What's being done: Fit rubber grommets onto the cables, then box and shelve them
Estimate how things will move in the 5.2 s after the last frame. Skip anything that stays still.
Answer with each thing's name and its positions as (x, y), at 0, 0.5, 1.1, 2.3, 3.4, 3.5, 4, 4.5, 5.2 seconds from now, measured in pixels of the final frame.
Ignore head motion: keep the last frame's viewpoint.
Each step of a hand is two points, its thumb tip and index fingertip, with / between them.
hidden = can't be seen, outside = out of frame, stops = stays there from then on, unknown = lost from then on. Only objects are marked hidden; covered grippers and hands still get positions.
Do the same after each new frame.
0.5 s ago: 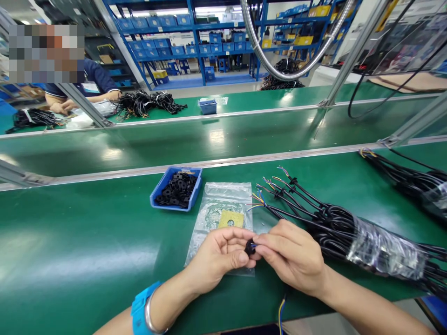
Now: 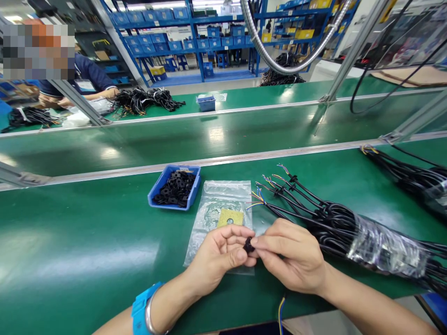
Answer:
black rubber grommet: (249, 246) (252, 245) (265, 237) (275, 242) (282, 249) (280, 247) (275, 254) (293, 274) (284, 272)
black cable with coloured wire ends: (264, 248) (265, 247) (273, 238) (275, 242) (276, 249) (273, 247) (269, 255) (286, 280) (282, 279)
black cable with fitted grommet: (284, 295) (284, 295) (284, 295) (284, 295) (284, 295) (284, 295) (284, 295) (284, 295) (284, 284)
left hand: (249, 255)/(253, 236) (255, 260)/(254, 237) (270, 248)/(262, 231) (284, 250)/(280, 235) (290, 259)/(287, 240) (287, 263)/(284, 240) (268, 267)/(272, 252) (271, 290)/(276, 288) (287, 281)/(275, 268)
right hand: (262, 249)/(252, 247) (264, 251)/(257, 244) (278, 245)/(273, 235) (283, 247)/(281, 251) (287, 245)/(296, 264) (286, 246)/(293, 261) (282, 252)/(281, 259) (299, 263)/(301, 273) (290, 265)/(290, 271)

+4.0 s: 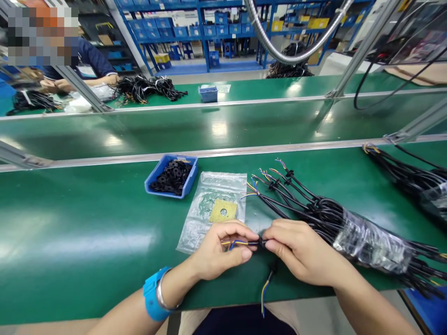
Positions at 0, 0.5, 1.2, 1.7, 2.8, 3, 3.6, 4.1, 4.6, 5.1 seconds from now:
black rubber grommet: (261, 242) (281, 262) (274, 260) (277, 257) (269, 253) (263, 249) (259, 240) (259, 236) (259, 258) (259, 258)
black cable with coloured wire ends: (256, 243) (273, 268) (273, 267) (276, 264) (264, 257) (259, 252) (254, 238) (253, 234) (265, 255) (261, 276)
black cable with coloured wire ends: hidden hidden hidden hidden hidden hidden hidden (267, 206) (267, 206) (252, 235)
black cable with fitted grommet: (271, 274) (271, 274) (271, 271) (272, 270) (263, 266) (260, 262) (256, 250) (254, 242) (261, 263) (261, 284)
left hand: (253, 253)/(259, 240) (256, 275)/(261, 273) (272, 267)/(262, 255) (270, 272)/(262, 256) (267, 257)/(256, 238) (260, 246)/(251, 231) (255, 247)/(253, 236) (252, 240)/(251, 229) (261, 278)/(260, 280) (261, 274)/(256, 265)
right hand: (268, 241)/(267, 247) (286, 253)/(287, 261) (277, 254)/(276, 259) (282, 251)/(277, 254) (275, 259)/(274, 255) (273, 257)/(272, 254) (268, 247)/(266, 241) (266, 244)/(263, 235) (277, 232)/(275, 232) (257, 234)/(260, 240)

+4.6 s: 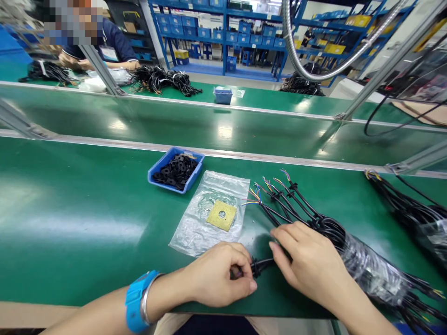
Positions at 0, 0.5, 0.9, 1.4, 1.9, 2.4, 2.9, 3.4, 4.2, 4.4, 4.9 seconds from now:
black rubber grommet: hidden hidden hidden hidden hidden (221, 210) (232, 219) (247, 230) (248, 234) (250, 237) (248, 226)
black cable with coloured wire ends: (261, 265) (255, 287) (252, 265) stops
black cable with coloured wire ends: (269, 215) (251, 243) (253, 241) (256, 244) (254, 250) (262, 243) (268, 242) (274, 236) (266, 239) (266, 240) (272, 231)
black cable with fitted grommet: (254, 274) (252, 296) (254, 284) stops
left hand: (254, 289)/(253, 291) (255, 285)/(249, 275) (244, 245)/(254, 229) (239, 239)/(248, 238) (181, 165)/(184, 167) (218, 207)/(227, 203) (230, 218)/(225, 224) (249, 232)/(240, 229) (252, 244)/(247, 228) (253, 249)/(247, 230) (261, 232)/(259, 221)
right hand: (276, 244)/(273, 243) (254, 243)/(256, 250) (260, 242)/(258, 247) (262, 244)/(257, 245) (257, 251)/(255, 253) (262, 249)/(253, 239) (264, 248)/(256, 243) (270, 237)/(260, 227) (261, 243)/(255, 234) (261, 244)/(256, 232) (276, 239)/(267, 234)

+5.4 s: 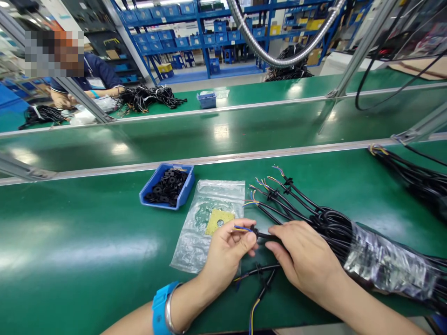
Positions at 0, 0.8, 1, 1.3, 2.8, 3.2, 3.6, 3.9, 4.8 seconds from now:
black rubber grommet: (254, 233) (266, 249) (267, 249) (256, 239) (270, 246) (268, 240) (260, 245) (261, 247) (251, 261)
black cable with coloured wire ends: (265, 236) (259, 254) (260, 253) (264, 240) (264, 251) (262, 240) (258, 242) (258, 244) (255, 257)
black cable with coloured wire ends: (267, 211) (267, 211) (267, 211) (267, 211) (267, 211) (267, 211) (267, 211) (267, 211) (263, 243)
left hand: (256, 233)/(255, 223) (275, 264)/(273, 241) (278, 259)/(277, 248) (268, 243)/(262, 238) (279, 253)/(279, 239) (261, 247)/(254, 221) (256, 241)/(249, 239) (254, 241)/(249, 242) (260, 262)/(256, 241)
right hand: (272, 241)/(267, 234) (277, 256)/(281, 270) (276, 252)/(277, 266) (276, 242)/(269, 242) (282, 246)/(282, 261) (279, 242)/(272, 247) (273, 247)/(269, 251) (273, 251)/(270, 255) (265, 248)/(256, 248)

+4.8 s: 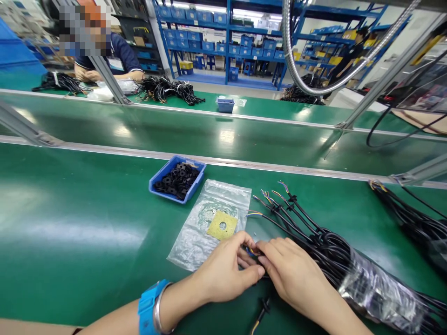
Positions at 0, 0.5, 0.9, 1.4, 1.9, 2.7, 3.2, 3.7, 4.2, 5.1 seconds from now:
black rubber grommet: hidden hidden hidden hidden (193, 192) (231, 227) (249, 242) (251, 248) (253, 252) (267, 246)
black cable with coloured wire ends: (262, 253) (263, 255) (253, 258) (257, 257) (256, 259) (259, 258) (267, 254) (265, 256) (266, 252) (269, 251)
left hand: (261, 270)/(258, 250) (251, 258)/(256, 253) (241, 255)/(236, 263) (180, 170)/(182, 167) (191, 185)/(197, 188) (229, 235)/(228, 237) (248, 238)/(240, 242) (250, 253)/(247, 241) (252, 261)/(253, 248) (270, 257)/(256, 231)
right hand: (267, 258)/(257, 256) (267, 259)/(260, 258) (264, 262)/(251, 256) (263, 264)/(253, 258) (266, 263)/(255, 257) (265, 264)/(254, 257) (271, 258)/(263, 250) (267, 253)/(259, 256) (268, 251)/(262, 252) (280, 251)/(270, 252)

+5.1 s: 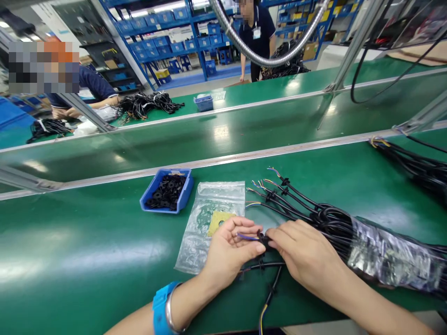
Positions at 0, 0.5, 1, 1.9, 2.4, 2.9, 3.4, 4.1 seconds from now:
black rubber grommet: (262, 237) (263, 231) (271, 244) (267, 238) (277, 261) (261, 241) (270, 247) (271, 247)
black cable with coloured wire ends: (270, 240) (271, 232) (268, 243) (272, 239) (275, 259) (268, 242) (266, 247) (265, 248)
left hand: (265, 248)/(250, 224) (267, 237)/(260, 221) (276, 252)/(271, 234) (272, 244)/(268, 232) (295, 270)/(289, 257) (268, 246)/(262, 237) (276, 257)/(270, 238) (283, 257)/(277, 241)
right hand: (276, 239)/(269, 242) (276, 236)/(276, 239) (281, 242)/(283, 256) (281, 237)/(281, 250) (283, 246)/(284, 261) (278, 246)/(271, 242) (282, 246)/(274, 250) (282, 249)/(281, 262)

